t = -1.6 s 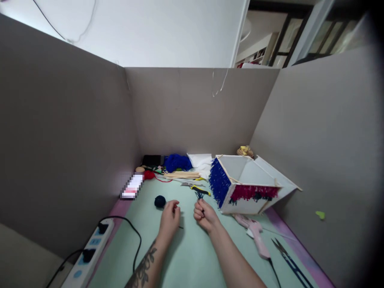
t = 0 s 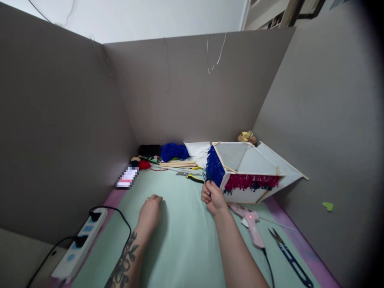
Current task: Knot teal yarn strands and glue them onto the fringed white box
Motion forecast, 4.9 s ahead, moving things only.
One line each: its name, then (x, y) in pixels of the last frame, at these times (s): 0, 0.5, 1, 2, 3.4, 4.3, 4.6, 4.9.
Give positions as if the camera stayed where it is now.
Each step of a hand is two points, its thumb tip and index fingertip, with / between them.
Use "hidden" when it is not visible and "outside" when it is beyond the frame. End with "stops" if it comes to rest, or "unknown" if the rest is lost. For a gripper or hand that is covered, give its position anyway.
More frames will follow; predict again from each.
bundle of cut teal yarn strands: (206, 179) (183, 194) (166, 201) (161, 195) (150, 203) stops
single teal yarn strand: hidden hidden hidden (192, 195) (183, 198) (182, 199) stops
left hand: (156, 207)/(164, 201) (186, 196)/(190, 197) (178, 193)/(178, 195) (170, 194)/(167, 186) (181, 200)/(184, 201) (182, 200)/(178, 195) stops
right hand: (206, 180)/(210, 187) (186, 192)/(188, 196) (183, 196)/(184, 191) (192, 190)/(195, 187) (183, 199)/(185, 197) (184, 198)/(182, 197) (184, 200)/(182, 199) (183, 203)/(182, 204)

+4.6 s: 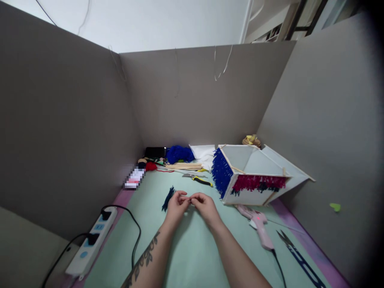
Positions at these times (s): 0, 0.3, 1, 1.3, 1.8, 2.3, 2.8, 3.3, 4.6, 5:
left hand: (192, 200)/(186, 195) (190, 199)/(186, 195) (192, 200)/(189, 196) (183, 196)/(186, 191) (188, 201)/(189, 204) (189, 202)/(190, 203) (187, 198)/(187, 193) (184, 196)/(186, 195) (182, 196)/(185, 197) (178, 195)/(180, 190)
right hand: (192, 199)/(191, 199) (191, 203)/(191, 204) (195, 197)/(194, 200) (194, 198)/(192, 200) (194, 198)/(193, 201) (194, 198)/(193, 203) (193, 200)/(192, 202) (197, 195)/(194, 196) (198, 191)/(197, 199) (201, 190)/(200, 197)

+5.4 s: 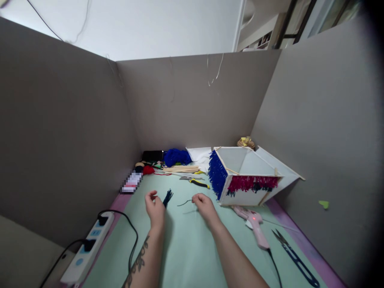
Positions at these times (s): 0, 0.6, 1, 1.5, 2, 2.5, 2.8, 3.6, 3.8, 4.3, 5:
bundle of cut teal yarn strands: (167, 198) (168, 192) (183, 195) (184, 196) (168, 192) (161, 196) stops
single teal yarn strand: hidden hidden hidden hidden (198, 197) (180, 196) (181, 199) (188, 200) (188, 200) (186, 200) (185, 202)
left hand: (157, 198)/(157, 192) (169, 196)/(169, 197) (184, 199)/(183, 201) (185, 198)/(185, 201) (170, 195)/(167, 191) (184, 196)/(185, 200) (184, 196)/(182, 201) (187, 200)/(186, 204) (188, 203)/(190, 205) (186, 205)/(188, 206) (186, 201)/(182, 199)
right hand: (194, 195)/(193, 202) (195, 195)/(193, 199) (187, 199)/(187, 197) (191, 197)/(190, 195) (200, 191)/(199, 193) (186, 204)/(189, 206) (184, 205)/(186, 208) (190, 197)/(193, 195) (190, 199)/(190, 196) (187, 202)/(186, 201) (189, 202)/(187, 201)

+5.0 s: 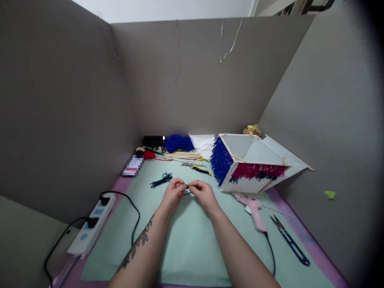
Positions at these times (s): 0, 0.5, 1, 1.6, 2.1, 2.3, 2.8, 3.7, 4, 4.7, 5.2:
bundle of cut teal yarn strands: (162, 180) (162, 180) (162, 180) (162, 180) (162, 180) (162, 180) (162, 180) (165, 179) (182, 182) (165, 176) (163, 179)
single teal yarn strand: hidden hidden hidden hidden hidden hidden hidden hidden hidden (183, 185) (191, 187)
left hand: (187, 186)/(183, 184) (190, 187)/(186, 185) (189, 185)/(189, 181) (180, 180)/(180, 181) (186, 184)/(186, 187) (184, 182)/(183, 184) (181, 184)/(182, 187) (164, 183)/(164, 182) (174, 182)/(176, 180) (173, 181)/(175, 182) (188, 185)/(189, 188)
right hand: (190, 187)/(188, 186) (193, 186)/(190, 187) (192, 185)/(189, 188) (196, 182)/(195, 181) (189, 185)/(187, 189) (193, 181)/(191, 189) (195, 181)/(195, 189) (202, 181)/(200, 181) (200, 181)/(197, 179) (199, 183)/(195, 180) (195, 181)/(195, 181)

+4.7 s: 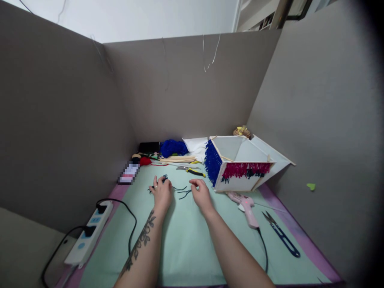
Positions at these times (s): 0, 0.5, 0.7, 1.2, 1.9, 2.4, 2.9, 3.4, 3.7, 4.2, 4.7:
single teal yarn strand: (179, 189) (185, 190) (184, 185) (178, 187) (186, 190) (183, 191) stops
left hand: (169, 186)/(171, 186) (183, 188)/(184, 191) (183, 186)/(185, 196) (180, 185)/(181, 188) (184, 190)/(187, 192) (183, 193)/(185, 195) (184, 190)/(183, 194) (184, 190)/(184, 193) (184, 190)/(184, 192) (184, 189)/(182, 186) (184, 190)/(184, 189)
right hand: (194, 185)/(190, 182) (189, 184)/(189, 183) (186, 188)/(186, 188) (181, 192)/(182, 192) (188, 186)/(189, 185) (184, 192)/(182, 189) (185, 190)/(185, 191) stops

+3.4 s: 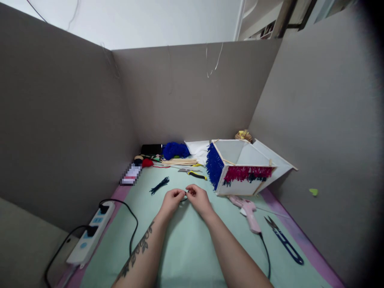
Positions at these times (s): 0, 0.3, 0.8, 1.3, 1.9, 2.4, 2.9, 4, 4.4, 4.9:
bundle of cut teal yarn strands: (160, 186) (160, 186) (160, 186) (160, 186) (160, 186) (160, 186) (160, 186) (163, 183) (163, 184) (186, 186)
left hand: (185, 192)/(186, 195) (185, 192)/(185, 194) (185, 191)/(183, 188) (185, 192)/(186, 191) (178, 186)/(177, 186) (182, 189)/(182, 190) (179, 188)/(179, 189) (160, 188)/(160, 182) (159, 189)/(158, 188) (178, 189)/(179, 189)
right hand: (189, 193)/(186, 192) (190, 190)/(188, 192) (189, 191)/(187, 193) (189, 191)/(186, 193) (191, 189)/(188, 189) (187, 190)/(184, 189) (191, 189)/(189, 194) (204, 188)/(198, 183) (201, 188)/(195, 186) (191, 186)/(190, 181)

